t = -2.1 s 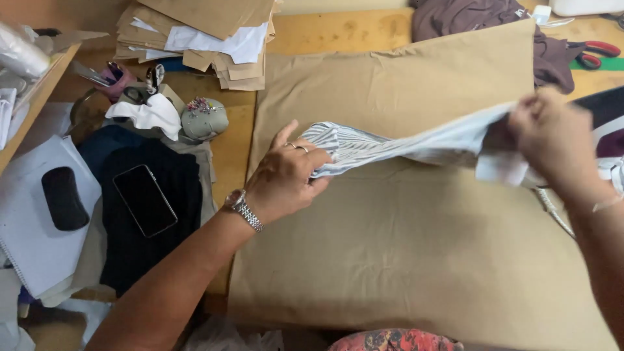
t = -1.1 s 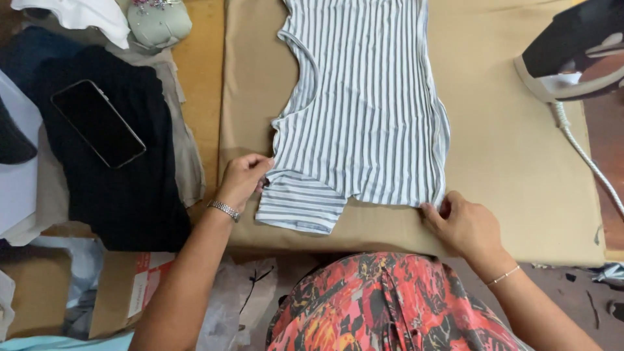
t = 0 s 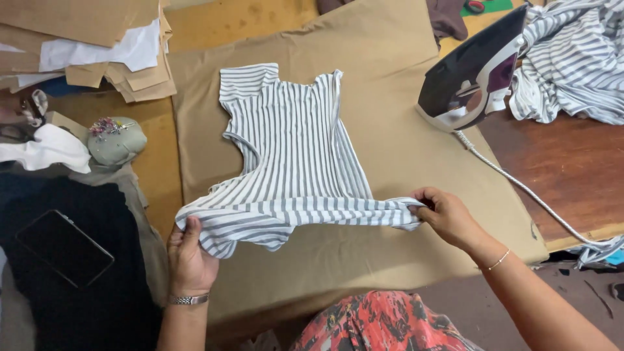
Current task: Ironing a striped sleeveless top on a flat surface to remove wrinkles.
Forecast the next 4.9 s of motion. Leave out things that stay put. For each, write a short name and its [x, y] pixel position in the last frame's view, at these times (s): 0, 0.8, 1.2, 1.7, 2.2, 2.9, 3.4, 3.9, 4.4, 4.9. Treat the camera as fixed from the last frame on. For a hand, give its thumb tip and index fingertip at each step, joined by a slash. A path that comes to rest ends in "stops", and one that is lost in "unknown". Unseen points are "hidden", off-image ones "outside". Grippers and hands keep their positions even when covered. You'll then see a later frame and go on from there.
grey and white striped top: [293, 161] [182, 27] [307, 151] [315, 143] [311, 142] [309, 142] [292, 140] [304, 146] stops
purple and white steam iron: [473, 76] [473, 76] [473, 76] [473, 76] [473, 76] [479, 75] [356, 180] [441, 204] [441, 193] [425, 198]
left hand: [191, 217]/[201, 203] [14, 20]/[42, 0] [221, 221]/[223, 222] [360, 216]/[362, 210] [407, 211]/[417, 192] [444, 259]/[436, 210] [454, 286]/[452, 229] [331, 234]/[337, 232] [314, 230]/[324, 228] [288, 228]/[292, 219]
right hand: [415, 208]/[408, 204] [476, 6]/[494, 8] [431, 173]/[435, 170] [421, 201]/[427, 193] [421, 202]/[432, 209] [466, 97]/[481, 93] [326, 181]/[350, 165] [417, 182]/[447, 184] [415, 170]/[450, 177] [411, 194]/[425, 186]

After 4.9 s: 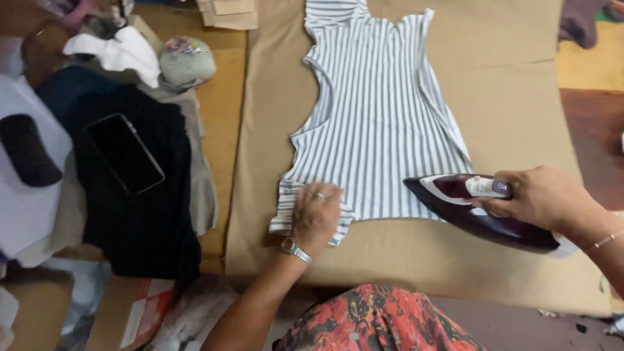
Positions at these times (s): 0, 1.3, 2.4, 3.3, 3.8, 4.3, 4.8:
grey and white striped top: [371, 122] [375, 109] [363, 99] [360, 101] [367, 110] [368, 120] [375, 117]
purple and white steam iron: [483, 210] [348, 153] [317, 153] [310, 149] [334, 165] [407, 198] [372, 164]
left hand: [335, 199]/[342, 191] [288, 126]/[286, 124] [290, 187]/[280, 186] [286, 197]/[277, 201] [287, 197]/[280, 200] [285, 198]/[277, 202] [295, 143]/[282, 139]
right hand: [478, 202]/[494, 197] [328, 146]/[365, 144] [301, 153]/[316, 138] [292, 144]/[312, 133] [324, 161]/[343, 151] [400, 201]/[404, 171] [369, 154]/[391, 151]

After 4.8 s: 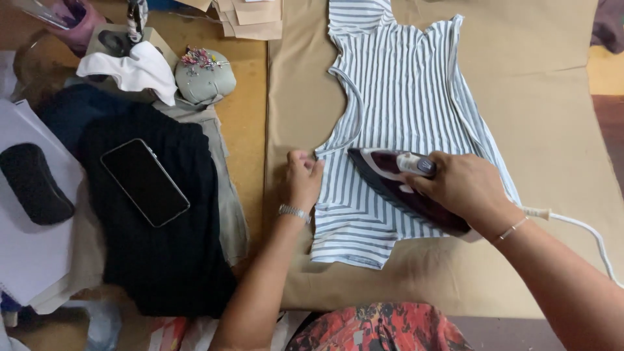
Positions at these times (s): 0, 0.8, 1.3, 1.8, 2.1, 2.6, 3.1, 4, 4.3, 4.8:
grey and white striped top: [405, 132] [396, 124] [395, 138] [389, 138] [392, 134] [401, 139] [403, 142] [413, 172] [407, 224] [406, 216]
purple and white steam iron: [414, 187] [434, 162] [457, 222] [549, 235] [549, 232] [584, 214] outside outside stops
left hand: [323, 163]/[307, 158] [321, 156]/[313, 157] [314, 157]/[308, 158] [314, 155]/[308, 156] [314, 154]/[308, 154] [325, 201]/[311, 188] [318, 209]/[304, 194] [314, 242]/[301, 229] [309, 326]/[312, 319] outside/[372, 330]
right hand: [413, 178]/[433, 173] [420, 141]/[446, 143] [447, 215]/[472, 211] [534, 215]/[582, 240] [539, 207]/[579, 234] [565, 183]/[604, 204] outside [529, 244]/[540, 256] [525, 328]/[537, 326] [482, 300]/[501, 285]

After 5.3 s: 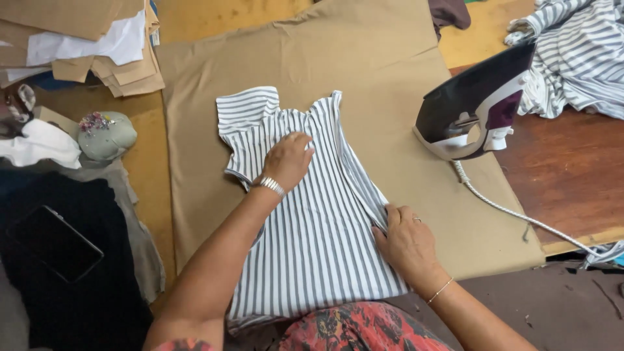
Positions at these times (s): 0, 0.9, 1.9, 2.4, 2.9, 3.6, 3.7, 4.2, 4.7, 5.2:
grey and white striped top: [307, 210] [307, 198] [309, 193] [307, 193] [307, 194] [309, 190] [311, 188] [314, 203] [315, 207] [319, 208]
left hand: [313, 149]/[311, 140] [333, 103]/[331, 100] [375, 205]/[378, 196] [380, 196]/[390, 199] [387, 214]/[395, 209] [394, 230]/[390, 221] [397, 225]/[392, 219] [383, 203]/[384, 198] [395, 190]/[391, 185] [396, 189]/[393, 183]
right hand: [376, 231]/[392, 211] [373, 208]/[377, 186] [393, 202]/[402, 193] [401, 234]/[410, 225] [404, 249]/[414, 247] [411, 261]/[419, 254] [407, 254]/[417, 246] [416, 234]/[418, 236] [412, 238]/[425, 240] [450, 125]/[465, 125]

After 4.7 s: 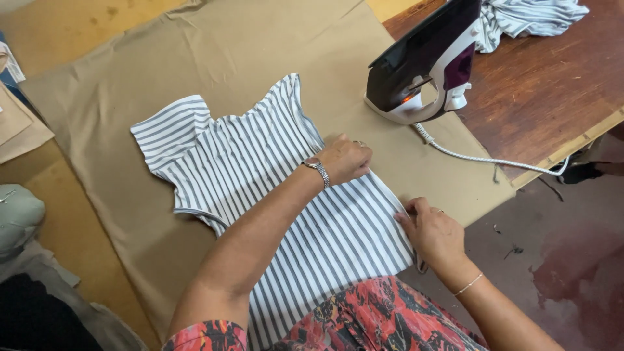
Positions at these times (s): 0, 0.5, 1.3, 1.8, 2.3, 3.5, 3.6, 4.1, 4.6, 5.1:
grey and white striped top: [293, 214] [297, 214] [284, 217] [283, 215] [289, 213] [294, 206] [294, 207] [292, 209] [290, 202] [277, 205]
purple and white steam iron: [426, 66] [426, 58] [366, 227] [393, 222] [380, 201] [356, 173] [352, 171] [350, 208] [249, 197] [183, 195]
left hand: [368, 169]/[363, 165] [370, 169]/[365, 163] [366, 173]/[360, 169] [326, 162]/[333, 158] [327, 150]/[337, 144] [171, 178]/[157, 174] [177, 190]/[160, 188] [164, 192]/[171, 194] [163, 188]/[157, 180] [163, 214]/[140, 210]
right hand: [400, 216]/[412, 212] [411, 92]/[426, 88] [355, 236]/[385, 221] [388, 232]/[422, 218] [377, 206]/[404, 193] [347, 158]/[382, 151] [344, 150]/[375, 142] [355, 210]/[362, 179] [235, 186]/[251, 158] [157, 194]/[176, 161]

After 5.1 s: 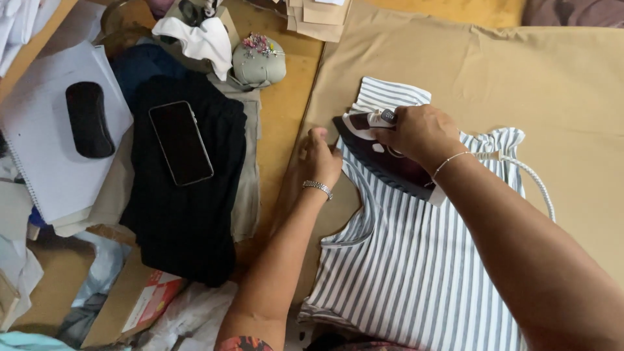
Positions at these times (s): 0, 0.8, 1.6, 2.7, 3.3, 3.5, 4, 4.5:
grey and white striped top: [419, 219] [424, 237] [423, 227] [420, 226] [416, 231] [422, 233] [438, 234] [405, 219]
purple and white steam iron: [390, 151] [412, 192] [430, 285] [547, 298] outside outside outside outside
left hand: [336, 148]/[326, 132] [334, 251]/[323, 237] [325, 248]/[316, 236] [320, 248]/[307, 239] [326, 245]/[312, 241] [322, 245]/[311, 240] [400, 255]/[401, 250] [506, 286]/[506, 274]
right hand: [373, 134]/[398, 125] [399, 182]/[421, 174] [426, 287]/[448, 277] [555, 277]/[594, 298] outside outside outside [513, 317]/[519, 315]

